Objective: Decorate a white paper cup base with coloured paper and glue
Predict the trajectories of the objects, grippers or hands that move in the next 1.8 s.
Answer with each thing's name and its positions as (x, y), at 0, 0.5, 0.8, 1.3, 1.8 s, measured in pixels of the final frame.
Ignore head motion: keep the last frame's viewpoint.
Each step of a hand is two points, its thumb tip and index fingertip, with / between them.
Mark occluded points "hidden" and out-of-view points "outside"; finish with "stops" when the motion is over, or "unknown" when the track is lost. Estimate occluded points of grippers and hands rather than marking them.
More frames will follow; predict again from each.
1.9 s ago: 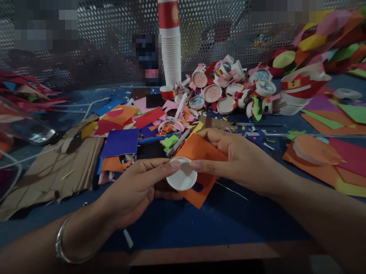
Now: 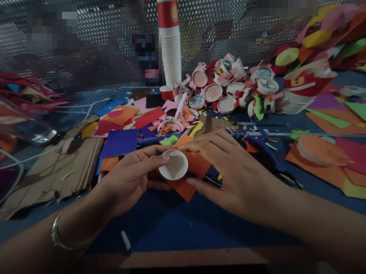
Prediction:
white paper cup base: (173, 165) (176, 168) (177, 170) (177, 179) (169, 191)
orange paper square with blue spot: (190, 169) (191, 172) (192, 172) (191, 189) (186, 199)
left hand: (176, 155)/(178, 153) (178, 164)/(179, 150) (178, 173)/(179, 151) (179, 178)/(185, 158) (174, 178)/(176, 165)
right hand: (190, 174)/(181, 154) (194, 160)/(192, 142) (198, 151)/(196, 133) (205, 137)/(205, 125) (211, 135)/(209, 125)

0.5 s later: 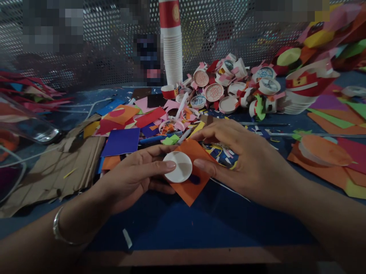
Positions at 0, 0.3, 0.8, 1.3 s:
white paper cup base: (177, 167) (178, 169) (178, 178) (170, 190)
orange paper square with blue spot: (192, 171) (193, 171) (193, 188) (187, 198)
left hand: (179, 163)/(180, 149) (179, 172)/(181, 150) (180, 177)/(186, 158) (175, 177)/(177, 164)
right hand: (195, 159)/(193, 141) (199, 150)/(197, 132) (206, 136)/(206, 125) (213, 134)/(210, 125)

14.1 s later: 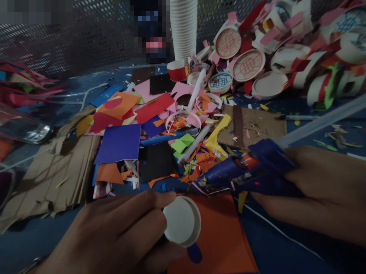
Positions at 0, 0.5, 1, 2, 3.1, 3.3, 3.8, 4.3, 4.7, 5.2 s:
blue hot glue gun: (252, 170) (276, 160) (318, 143) (359, 135) (330, 118) (330, 117) (322, 116) (324, 106) (328, 105) (339, 107)
left hand: (182, 240)/(174, 226) (178, 248)/(175, 235) (174, 237)/(176, 202) (205, 253)/(179, 196) (250, 249)/(230, 249) (251, 255)/(234, 255) (240, 248)/(233, 246) (227, 210)/(236, 213) (243, 222)/(249, 226) (230, 210)/(233, 194)

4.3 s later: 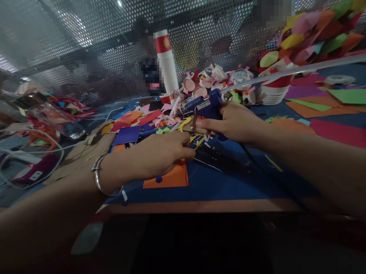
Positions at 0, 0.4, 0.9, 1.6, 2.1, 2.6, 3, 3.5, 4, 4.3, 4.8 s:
white paper cup base: (156, 164) (156, 164) (156, 164) (167, 171) (159, 182) (172, 169) (172, 169) (171, 172) (166, 172) (167, 172) hidden
orange paper square with blue spot: (169, 176) (169, 176) (169, 176) (179, 168) (165, 170) (166, 162) (166, 163) (167, 166) (156, 170) (156, 169) hidden
left hand: (178, 157)/(187, 163) (183, 158)/(188, 163) (182, 160)/(186, 154) (178, 149)/(180, 146) (154, 162)/(158, 155) (157, 159)/(150, 151) (156, 150)/(155, 142) (164, 147)/(159, 148) (147, 158)/(148, 152) (158, 157)/(158, 149) unknown
right hand: (197, 124)/(204, 123) (199, 122)/(206, 124) (199, 122)/(208, 126) (199, 120)/(210, 123) (200, 121)/(214, 126) (199, 122)/(213, 129) (197, 122)/(212, 128) (198, 123)/(210, 127) (196, 124)/(210, 130) (194, 125)/(206, 132) (192, 125)/(205, 130)

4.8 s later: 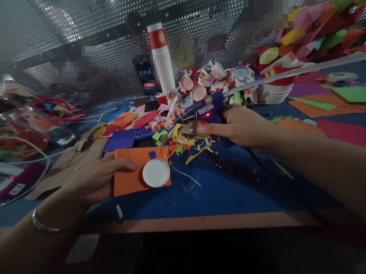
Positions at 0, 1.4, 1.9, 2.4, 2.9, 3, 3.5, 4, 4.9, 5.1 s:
white paper cup base: hidden (180, 152) (179, 151) (171, 139) (164, 132) (164, 132) (167, 134) (162, 131) (162, 130) (165, 133)
orange paper square with blue spot: hidden (166, 148) (167, 148) (157, 141) (149, 140) (149, 140) (150, 142) (148, 139) (150, 142) (151, 143)
blue hot glue gun: (208, 110) (207, 106) (207, 107) (213, 103) (206, 111) (204, 112) (201, 115) (210, 107) (199, 119) (199, 118)
right hand: (194, 129)/(208, 134) (187, 133)/(188, 124) (186, 131)/(190, 126) (191, 123)/(196, 128) (185, 130)/(189, 134) (183, 132)/(185, 132) (182, 135)/(182, 130) (184, 126)/(193, 133) (176, 138)/(175, 128) (177, 137)/(176, 126)

